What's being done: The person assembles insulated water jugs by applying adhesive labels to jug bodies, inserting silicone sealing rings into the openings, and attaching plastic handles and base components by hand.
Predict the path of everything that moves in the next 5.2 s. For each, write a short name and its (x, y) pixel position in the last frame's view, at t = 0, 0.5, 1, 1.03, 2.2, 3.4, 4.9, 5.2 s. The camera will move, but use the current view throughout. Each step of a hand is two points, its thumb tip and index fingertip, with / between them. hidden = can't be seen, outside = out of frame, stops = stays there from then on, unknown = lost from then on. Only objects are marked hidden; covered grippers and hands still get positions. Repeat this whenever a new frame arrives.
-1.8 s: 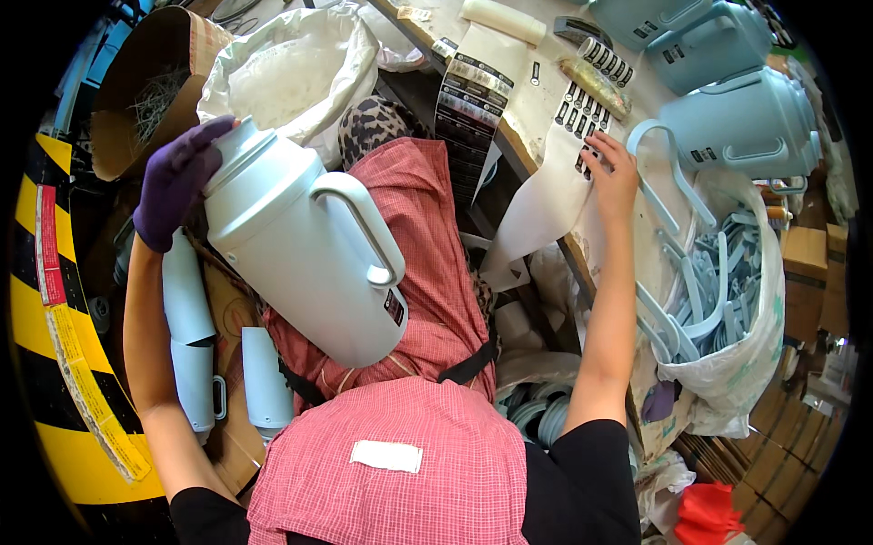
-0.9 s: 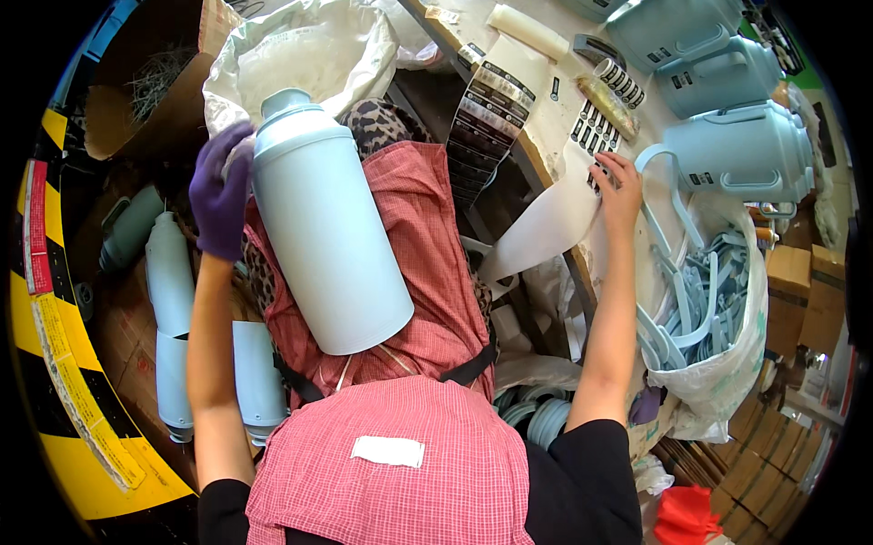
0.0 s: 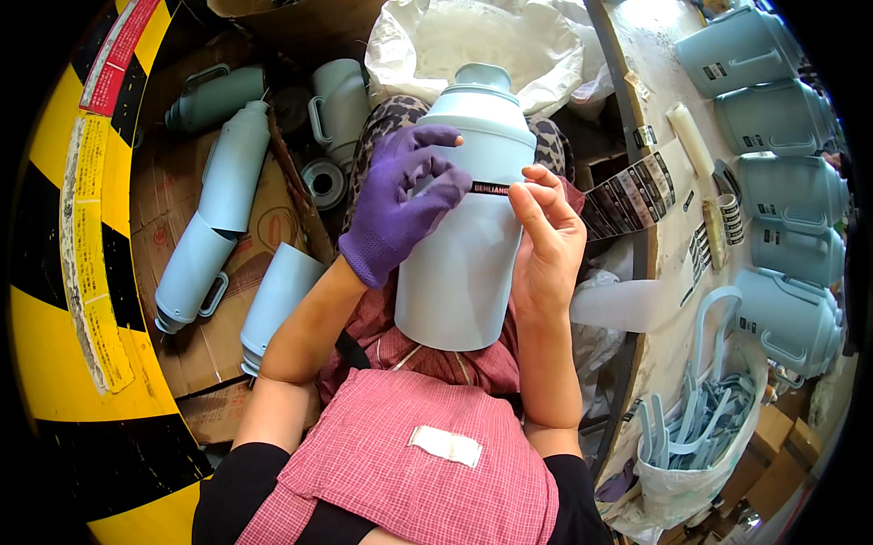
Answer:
light blue jug body: (465, 218) (460, 214) (464, 213) (464, 212) (421, 213) (457, 200) (546, 326) (539, 267)
narrow black brand label: (488, 188) (484, 156) (479, 154) (479, 154) (371, 169) (329, 178) (416, 323) (404, 321)
round light blue jug base: hidden hidden hidden hidden hidden (548, 471) (676, 409) (680, 320)
left hand: (455, 176)/(454, 181) (460, 145)/(444, 141) (431, 141)/(408, 144) (428, 140)/(405, 139) (444, 53)/(439, 44) (350, 117)/(360, 93) (372, 205)/(412, 200) (324, 217)/(329, 157)
right hand: (512, 195)/(514, 188) (501, 157)/(506, 158) (514, 154)/(540, 135) (515, 151)/(543, 129) (550, 367)/(575, 316) (571, 466)/(574, 459) (623, 476)/(659, 440) (666, 388)/(671, 347)

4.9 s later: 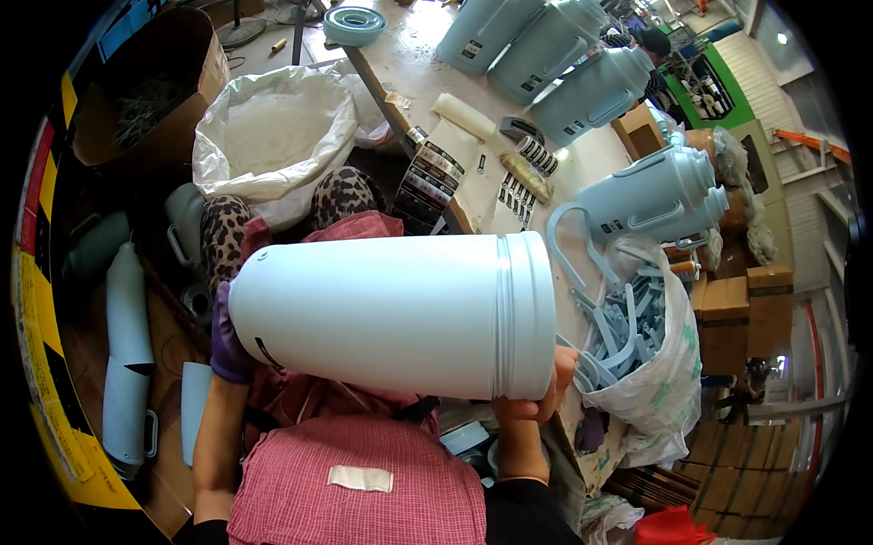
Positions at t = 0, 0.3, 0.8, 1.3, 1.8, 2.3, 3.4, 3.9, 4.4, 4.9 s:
light blue jug body: (375, 316) (337, 271) (347, 298) (280, 402) (303, 328) (294, 342) (314, 373) (324, 364) (291, 208) (625, 243)
narrow black brand label: (269, 353) (259, 354) (243, 357) hidden hidden hidden hidden hidden (285, 287) hidden
round light blue jug base: (529, 315) (507, 253) (506, 280) (370, 328) (381, 339) hidden hidden (236, 288) (301, 354) (527, 242)
curved light blue carry handle: (561, 215) (561, 215) (561, 215) (561, 215) (571, 217) (347, 86) (283, 198) (285, 215) outside (624, 224)
left hand: (223, 288)/(252, 275) (180, 293)/(175, 253) (185, 298)/(216, 278) outside/(178, 514) (183, 353)/(158, 223) (309, 381)/(234, 305) (254, 309)/(270, 274) (259, 321)/(266, 310) (158, 161)/(143, 98) (190, 310)/(189, 298)
right hand: (525, 401)/(536, 350) (529, 313)/(520, 281) (518, 359)/(518, 295) (372, 284)/(351, 301) (553, 259)/(553, 231) (460, 217)/(465, 151) (384, 239)/(381, 187) (391, 259)/(396, 205) (328, 158)/(295, 159) (630, 304)/(642, 289)

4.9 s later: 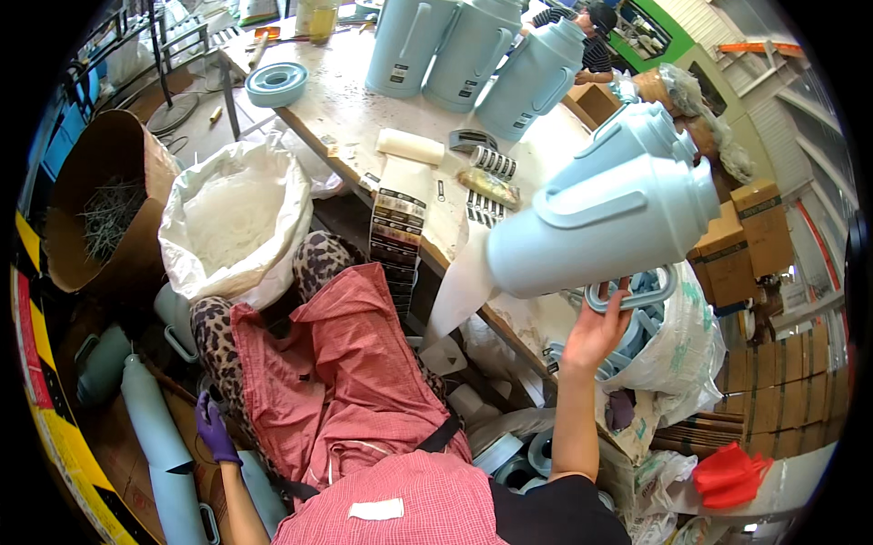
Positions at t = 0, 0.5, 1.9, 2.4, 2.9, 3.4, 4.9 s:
light blue jug body: (600, 229) (598, 154) (577, 129) stops
light blue jug body: (175, 316) (175, 316) (153, 305) (170, 312) (170, 336) (228, 376) (217, 496)
round light blue jug base: (502, 259) (549, 187) hidden hidden hidden hidden hidden
curved light blue carry handle: (593, 213) (607, 162) hidden hidden hidden hidden hidden
left hand: (209, 404)/(205, 393) (210, 421)/(210, 415) (147, 370)/(130, 364) (257, 368)/(254, 373) (263, 380)/(262, 375) (132, 379)/(139, 341) (293, 473)/(218, 356)
right hand: (620, 292)/(629, 270) (575, 180)/(601, 178) (162, 346)/(165, 331) (183, 345)/(188, 347) (194, 365)/(198, 367) (336, 390)/(315, 384) (256, 476)/(248, 437)

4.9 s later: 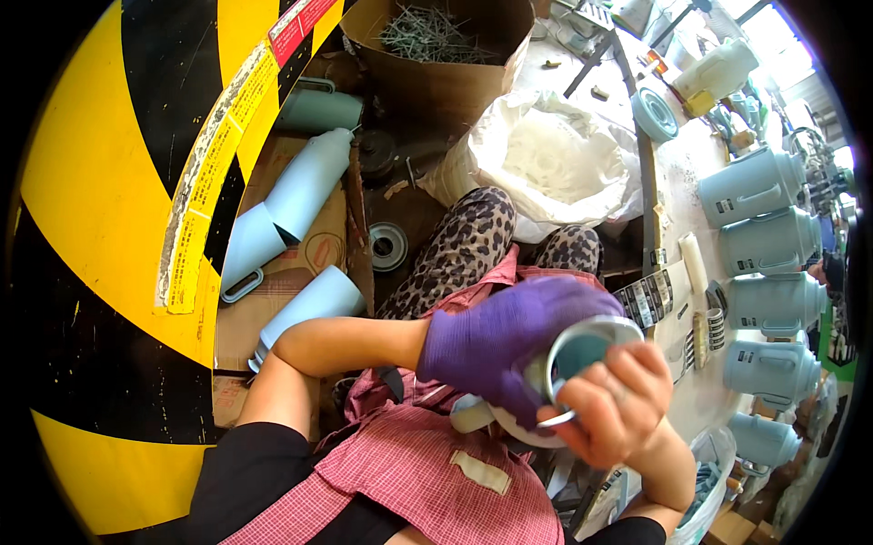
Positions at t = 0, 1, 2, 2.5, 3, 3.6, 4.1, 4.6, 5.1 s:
light blue jug body: (552, 381) outside outside (430, 13) (527, 231) (549, 294) (546, 288) (545, 293) (546, 301)
thin plastic trim scrap: (557, 418) (508, 331) (508, 331) (508, 331) hidden hidden hidden hidden hidden
translucent silicone sealing ring: hidden hidden hidden hidden (588, 184) (555, 294) (550, 297) (552, 291) (548, 296)
left hand: (561, 407)/(620, 289) (538, 37)/outside (503, 21)/outside (398, 34)/outside (489, 273)/(494, 164) (540, 331)/(535, 311) (548, 342)/(533, 288) (543, 327)/(534, 281) (536, 340)/(532, 314)
right hand: (542, 384)/(576, 356) (523, 35)/(516, 33) outside (533, 160)/(538, 163) (595, 180)/(586, 174) (558, 311)/(569, 273) (561, 296)/(568, 269) (555, 313)/(563, 311) (553, 331)/(560, 323)

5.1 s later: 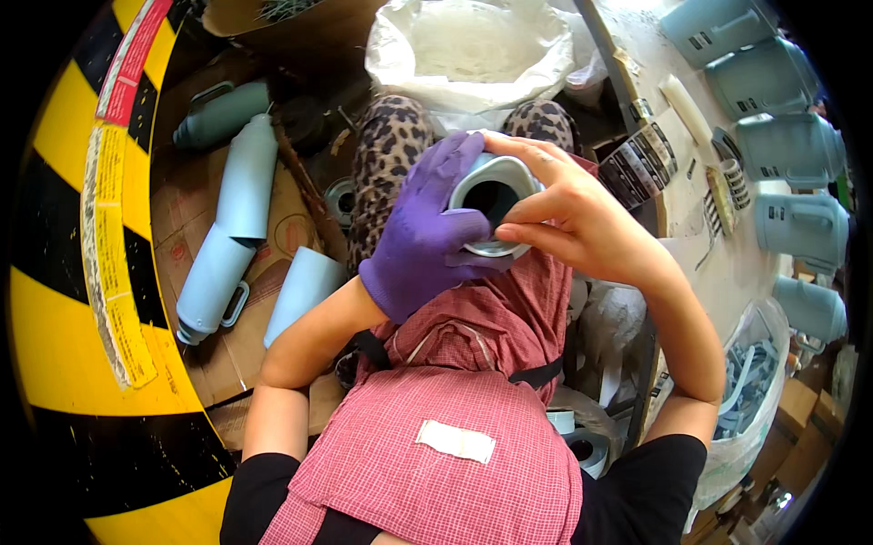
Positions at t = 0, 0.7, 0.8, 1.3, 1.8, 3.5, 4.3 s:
light blue jug body: (488, 202) (449, 98) (454, 137) (471, 182) (451, 157) (468, 164) (464, 223)
left hand: (498, 253)/(477, 224) (324, 3)/(336, 7) outside/(387, 10) (421, 49)/(417, 69) (413, 24)/(425, 18) (457, 259)/(479, 245) (358, 50)/(401, 36)
right hand: (508, 237)/(517, 223) (671, 171)/(686, 168) (672, 167)/(681, 165) (702, 197)/(703, 194) (673, 170)/(681, 164) (501, 221)/(528, 190) (691, 257)/(696, 239)

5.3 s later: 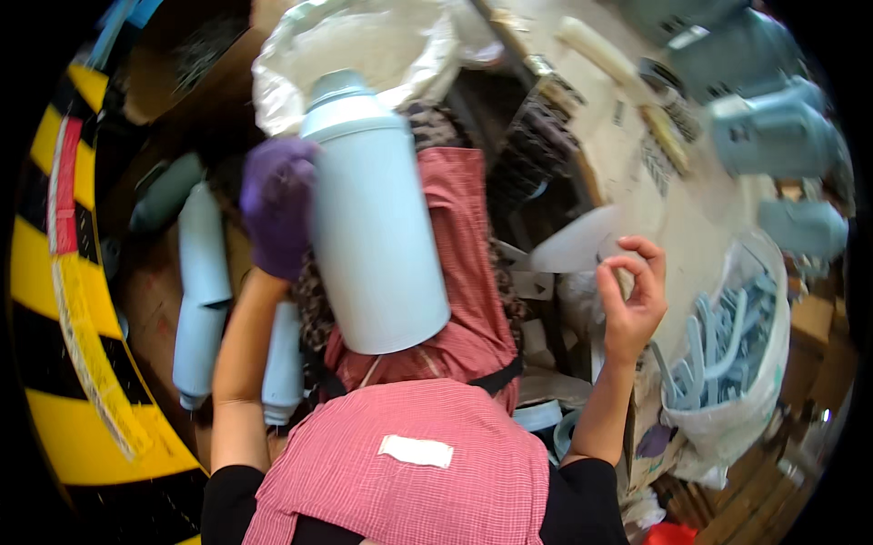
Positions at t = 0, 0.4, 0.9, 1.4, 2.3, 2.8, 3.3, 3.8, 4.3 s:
light blue jug body: (371, 218) (336, 220) (350, 190) (313, 201) (347, 201) (352, 201) (364, 220) (321, 223) (334, 112)
narrow black brand label: (607, 262) (355, 211) (345, 203) (334, 193) (353, 161) (344, 158) (327, 158) (256, 193) (195, 193)
round light blue jug base: hidden hidden hidden hidden hidden hidden hidden (591, 443) (480, 329)
left hand: (305, 160)/(304, 140) (283, 204)/(314, 170) (369, 299)/(379, 252) (269, 239)/(291, 209) (332, 159)/(314, 162) (302, 162)/(287, 166) (282, 65)/(287, 48) (261, 103)/(284, 73) (235, 179)/(219, 147)
right hand: (597, 265)/(606, 261) (386, 211)/(393, 205) (402, 154)/(392, 162) (354, 155)/(359, 159) (366, 158)/(379, 154) (382, 145)/(397, 111) (517, 279)/(508, 252) (561, 424)/(577, 404) (526, 318)/(535, 286)

